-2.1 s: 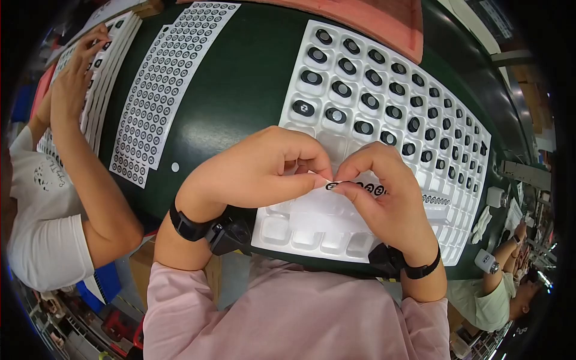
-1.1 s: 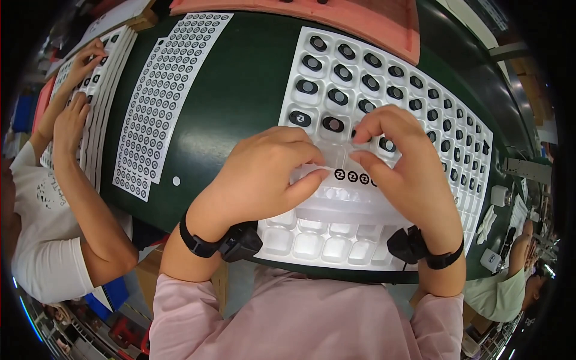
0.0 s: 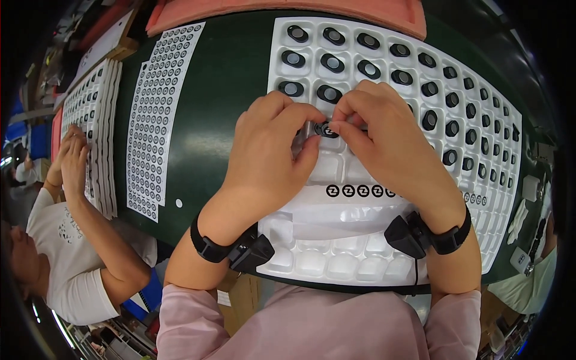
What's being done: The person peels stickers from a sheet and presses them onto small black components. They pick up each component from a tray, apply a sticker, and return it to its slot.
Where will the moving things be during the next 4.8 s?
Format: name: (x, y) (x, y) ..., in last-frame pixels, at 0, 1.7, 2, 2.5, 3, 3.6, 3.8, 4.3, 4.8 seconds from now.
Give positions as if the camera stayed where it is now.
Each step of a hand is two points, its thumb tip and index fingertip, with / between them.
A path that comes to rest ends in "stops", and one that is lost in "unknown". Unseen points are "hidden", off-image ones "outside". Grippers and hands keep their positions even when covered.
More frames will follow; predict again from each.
sticker backing strip: (371, 205) (371, 205) (371, 205) (371, 205) (371, 205) (360, 228) (360, 234) (361, 227) (366, 221)
round black logo sticker: (333, 191) (333, 191) (333, 191) (333, 191) (333, 191) (346, 206) (347, 215) (352, 209) (359, 173)
left hand: (304, 138)/(315, 119) (307, 140)/(315, 122) (307, 137)/(315, 119) (308, 137)/(317, 121) (306, 177)/(316, 160) (324, 212)/(332, 202) (331, 217)/(336, 213) (334, 209)/(334, 204) (331, 197)/(336, 190)
right hand: (341, 125)/(348, 122) (340, 123)/(344, 120) (343, 122)/(345, 119) (372, 173)/(344, 149) (361, 182)/(347, 163) (359, 211)/(365, 203) (360, 216)/(367, 211) (364, 214)/(370, 209) (375, 207)/(379, 201)

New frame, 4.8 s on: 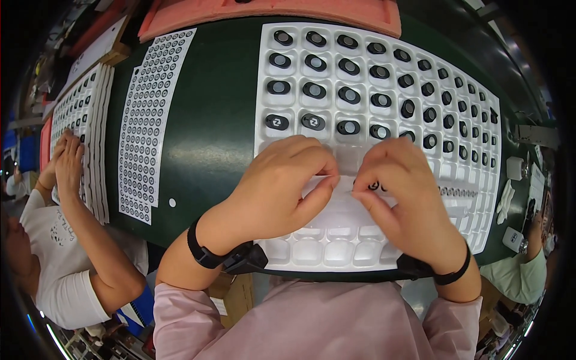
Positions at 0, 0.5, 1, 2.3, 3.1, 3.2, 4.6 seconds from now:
sticker backing strip: (358, 205) (379, 189) (379, 189) (379, 189) (371, 205) stops
round black logo sticker: (346, 160) (347, 132) stops
round black logo sticker: (340, 175) (340, 175) (340, 175) (340, 175) (350, 183) (350, 184) hidden
left hand: (323, 185)/(327, 177) (316, 172)/(334, 147) (313, 172)/(335, 142) (314, 172)/(339, 143) (335, 183)/(347, 175) (336, 184)/(348, 178) (342, 185)/(341, 183)
right hand: (365, 190)/(368, 182) (360, 128)/(364, 124) (357, 126)/(362, 124) (359, 125)/(364, 121) (371, 184)/(382, 176) (372, 186)/(381, 177) (374, 188)/(381, 184)

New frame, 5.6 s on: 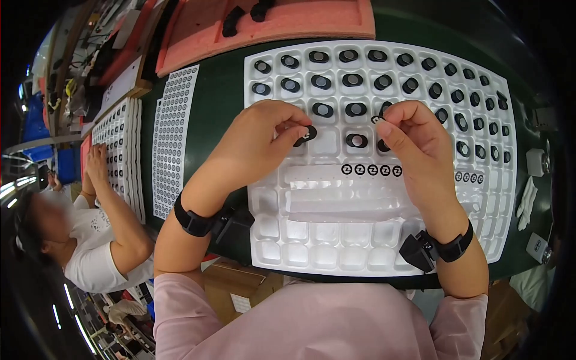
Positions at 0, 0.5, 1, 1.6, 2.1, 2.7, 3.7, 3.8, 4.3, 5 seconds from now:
sticker backing strip: (373, 189) (373, 189) (373, 189) (373, 189) (373, 189) (373, 189) (373, 189) (373, 189) (373, 189) (365, 210)
black oval component: (306, 135) (291, 141) (259, 147) stops
round black logo sticker: (306, 135) (291, 141) (258, 147) stops
round black logo sticker: (376, 120) (377, 119) (378, 119) (377, 120) (376, 126) (364, 147) (361, 147) (362, 148) (362, 148) (357, 143)
left hand: (300, 133)/(303, 127) (284, 146)/(292, 135) (251, 156)/(253, 139) (260, 155)/(266, 137) (329, 183)/(348, 155) (330, 182)/(349, 156) (325, 183)/(348, 156) unknown
right hand: (377, 126)/(384, 122) (378, 129)/(385, 123) (379, 127)/(386, 124) (377, 126)/(386, 123) (380, 134)/(385, 130) (375, 143)/(378, 138) (375, 143)/(379, 140) (375, 143)/(380, 139) (376, 141)/(381, 138) (367, 183)/(369, 174)

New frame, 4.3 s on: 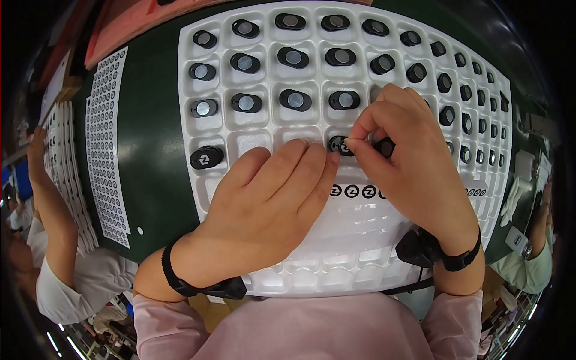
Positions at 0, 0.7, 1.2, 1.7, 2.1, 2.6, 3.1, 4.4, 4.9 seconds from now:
sticker backing strip: (366, 219) (350, 229) (349, 237) (344, 238) (362, 230) (393, 219) stops
round black logo sticker: (336, 191) (334, 197) (332, 214) (333, 213) (359, 181) (387, 145) (382, 149) (379, 144) (379, 144)
round black logo sticker: (352, 191) (352, 197) (352, 200) (353, 204) (353, 207) (346, 208) stops
left hand: (296, 191)/(329, 160) (303, 197)/(325, 178) (313, 214)/(323, 209) (314, 213)/(317, 203) (315, 207)/(321, 198) (316, 211)/(348, 182) (338, 192)/(369, 159) (330, 188)/(368, 152) unknown
right hand: (364, 138)/(373, 136) (353, 196)/(360, 190) (354, 207)/(360, 206) (352, 213)/(357, 212) (383, 205)/(394, 201) (404, 141)/(411, 138) (397, 141)/(407, 140) (398, 139)/(403, 137) (397, 139)/(403, 136)

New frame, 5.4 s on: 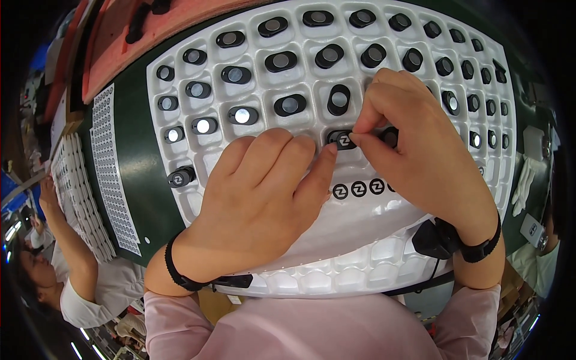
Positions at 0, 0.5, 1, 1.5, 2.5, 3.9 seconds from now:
sticker backing strip: (360, 218) (360, 218) (346, 237) (344, 241) (342, 246) (390, 217)
round black logo sticker: (310, 211) (310, 211) (338, 211) (336, 215) hidden hidden
left hand: (300, 191)/(332, 151) (305, 193)/(323, 171) (306, 214)/(322, 201) (310, 219)/(322, 209) (310, 218)/(320, 201) (323, 231)/(340, 184)
right hand: (372, 132)/(381, 131) (368, 186)/(373, 179) (361, 211)/(365, 198) (359, 213)/(362, 208) (358, 220)/(360, 214) (442, 191)/(444, 158)

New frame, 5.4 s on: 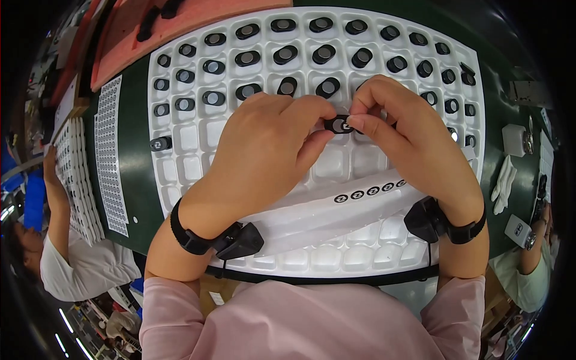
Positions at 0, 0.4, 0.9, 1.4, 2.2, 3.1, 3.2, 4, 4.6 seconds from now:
sticker backing strip: (360, 209) (360, 209) (360, 209) (360, 209) (360, 209) (348, 209) (348, 209) (343, 201) (341, 198)
round black logo sticker: (347, 126) (347, 127) (346, 128) (346, 130) hidden (329, 127) stops
left hand: (319, 137)/(322, 117) (327, 135)/(334, 112) (322, 130)/(328, 116) (328, 137)/(330, 118) (326, 136)/(329, 117) (312, 178)/(323, 165) (312, 181)/(323, 169) (315, 173)/(319, 169) (315, 168)/(312, 164)
right hand: (358, 120)/(365, 117) (358, 123)/(366, 123) (356, 126)/(365, 126) (354, 128)/(364, 124) (351, 128)/(352, 121) (359, 178)/(359, 164) (358, 179)/(359, 165) (355, 176)/(363, 165) (356, 170)/(358, 162)

